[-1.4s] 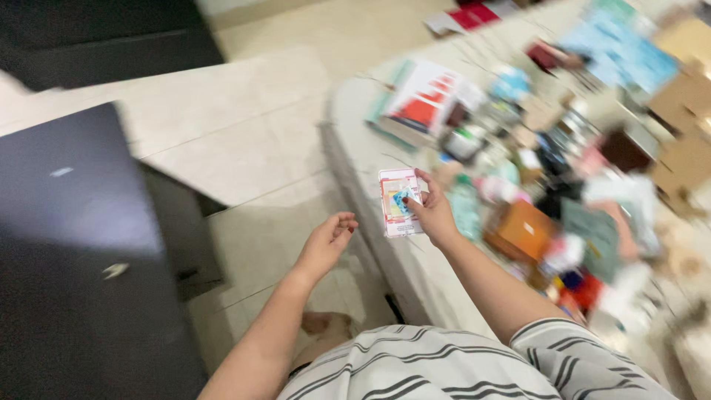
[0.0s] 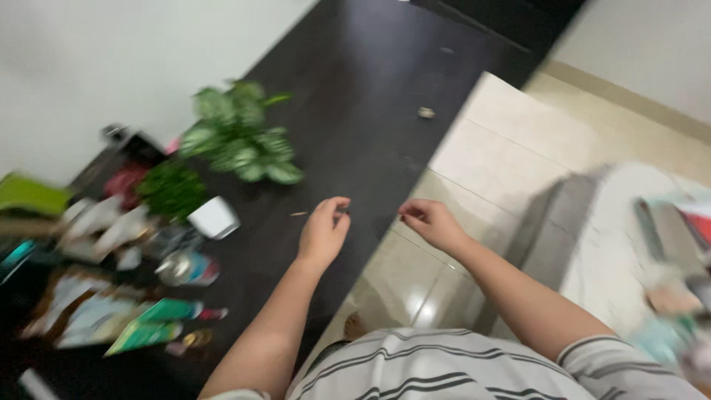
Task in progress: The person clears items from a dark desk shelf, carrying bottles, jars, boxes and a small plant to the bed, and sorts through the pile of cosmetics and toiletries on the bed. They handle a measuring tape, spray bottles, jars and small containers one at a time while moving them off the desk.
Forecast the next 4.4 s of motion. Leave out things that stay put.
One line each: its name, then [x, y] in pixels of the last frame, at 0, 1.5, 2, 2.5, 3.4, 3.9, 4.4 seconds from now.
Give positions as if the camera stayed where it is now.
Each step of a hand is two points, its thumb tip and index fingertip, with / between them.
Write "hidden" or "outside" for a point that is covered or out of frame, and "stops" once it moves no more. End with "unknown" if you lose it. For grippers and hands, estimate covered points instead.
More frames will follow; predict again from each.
small-leaf plant in white pot: [191, 203] [242, 175] [510, 207] outside outside outside outside
plant with broad striped leaves: [241, 136] [416, 189] [593, 339] outside outside outside outside
left hand: [345, 216]/[346, 202] [271, 211]/[243, 191] [471, 270]/[455, 240] outside outside outside [337, 262]/[339, 249]
right hand: [406, 216]/[401, 213] [413, 229]/[410, 224] [551, 357]/[554, 350] outside outside outside [379, 291]/[372, 272]

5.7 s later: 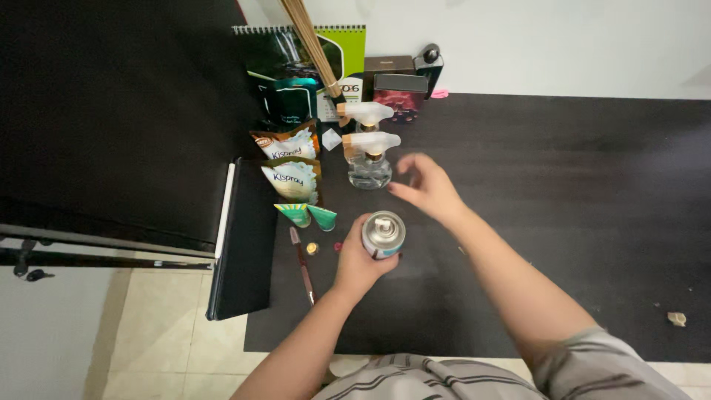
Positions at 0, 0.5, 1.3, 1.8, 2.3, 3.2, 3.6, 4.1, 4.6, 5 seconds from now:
blue and pink aerosol can: [383, 236] [375, 254] outside outside outside outside outside outside outside outside
clear bluish spray bottle: [370, 163] [398, 196] outside outside outside outside outside outside outside outside
left hand: [397, 254]/[377, 217] [389, 274]/[373, 236] outside outside outside outside outside outside outside outside
right hand: [394, 194]/[399, 168] [393, 206]/[399, 189] outside outside outside outside outside outside outside outside

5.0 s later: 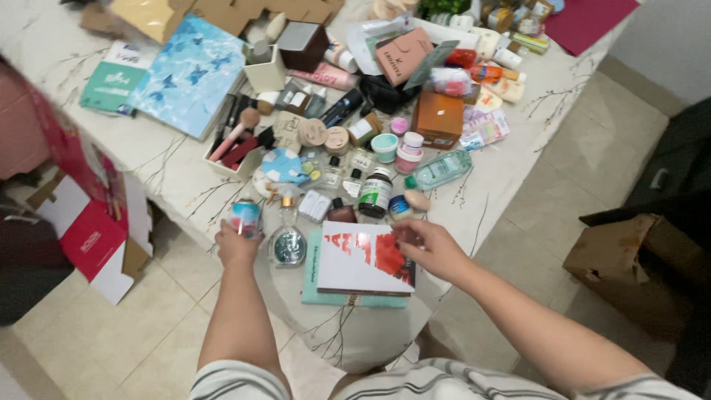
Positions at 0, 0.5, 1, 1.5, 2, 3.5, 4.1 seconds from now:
blue and pink aerosol can: [246, 218] [241, 197] stops
left hand: [262, 235]/[220, 219] [248, 213]/[219, 191] [341, 227]/[332, 199] [579, 234]/[584, 223] outside outside outside
right hand: [403, 247]/[396, 229] [370, 258]/[362, 244] [437, 241]/[432, 221] [644, 270]/[649, 254] outside outside outside

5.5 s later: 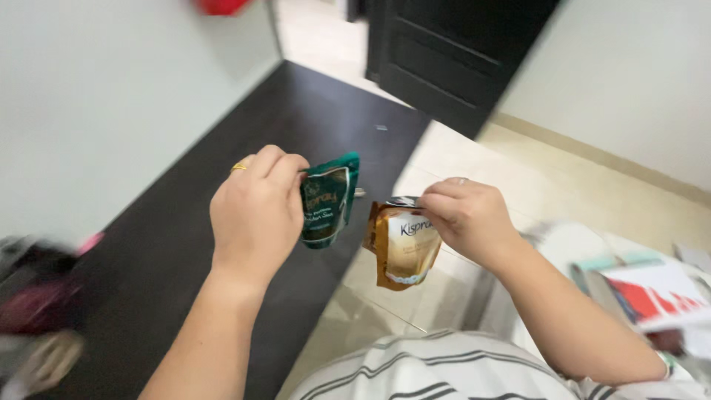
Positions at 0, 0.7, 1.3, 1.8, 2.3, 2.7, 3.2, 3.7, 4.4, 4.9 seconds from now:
dark green refill pouch: [328, 202] [573, 128] [702, 84] outside outside outside outside outside outside outside
bunch of gold Kispray pouches: [404, 244] [605, 177] [708, 110] outside outside outside outside outside outside outside
left hand: [301, 172]/[304, 173] [568, 105]/[573, 105] [705, 70]/outside outside outside outside outside outside outside outside
right hand: [427, 215]/[426, 213] [621, 193]/[624, 187] [708, 149]/outside outside outside outside outside outside outside outside

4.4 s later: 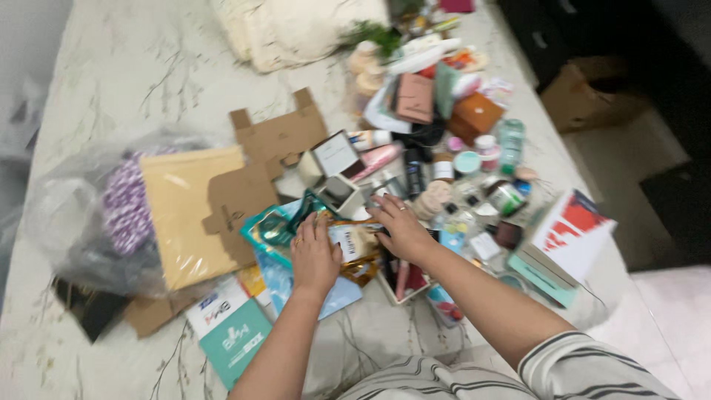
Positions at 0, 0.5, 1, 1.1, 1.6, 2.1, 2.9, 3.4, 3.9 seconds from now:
left hand: [335, 249]/[322, 218] [522, 293]/[529, 271] outside outside outside outside outside [659, 9]/outside [654, 8]/[649, 7]
right hand: [381, 237]/[369, 211] [590, 319]/[606, 288] outside outside outside outside outside [658, 24]/[679, 13] [707, 12]/outside

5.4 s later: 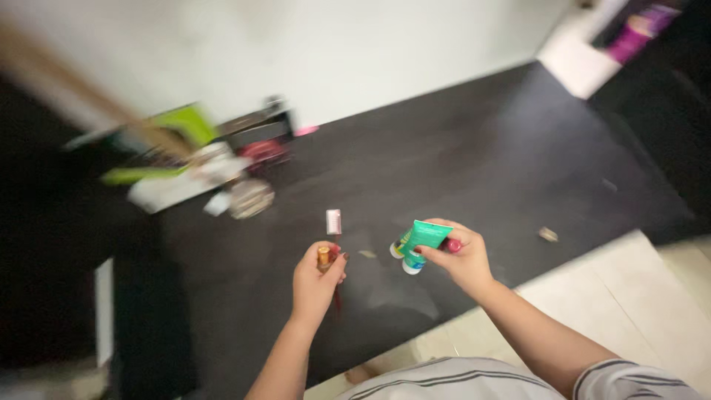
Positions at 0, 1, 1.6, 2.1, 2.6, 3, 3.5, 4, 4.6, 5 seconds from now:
red toothbrush: [336, 253] outside outside outside outside outside outside outside outside hidden
small gold-capped bottle: [323, 258] outside outside outside outside outside outside outside hidden hidden
small pink lip balm: [452, 244] outside outside outside outside outside outside outside outside hidden
pair of green tubes: [418, 244] outside outside outside outside outside outside outside outside hidden
left hand: [344, 254]/[339, 252] outside outside outside outside outside outside outside outside outside
right hand: [420, 249]/[421, 231] outside outside outside outside outside outside outside outside outside

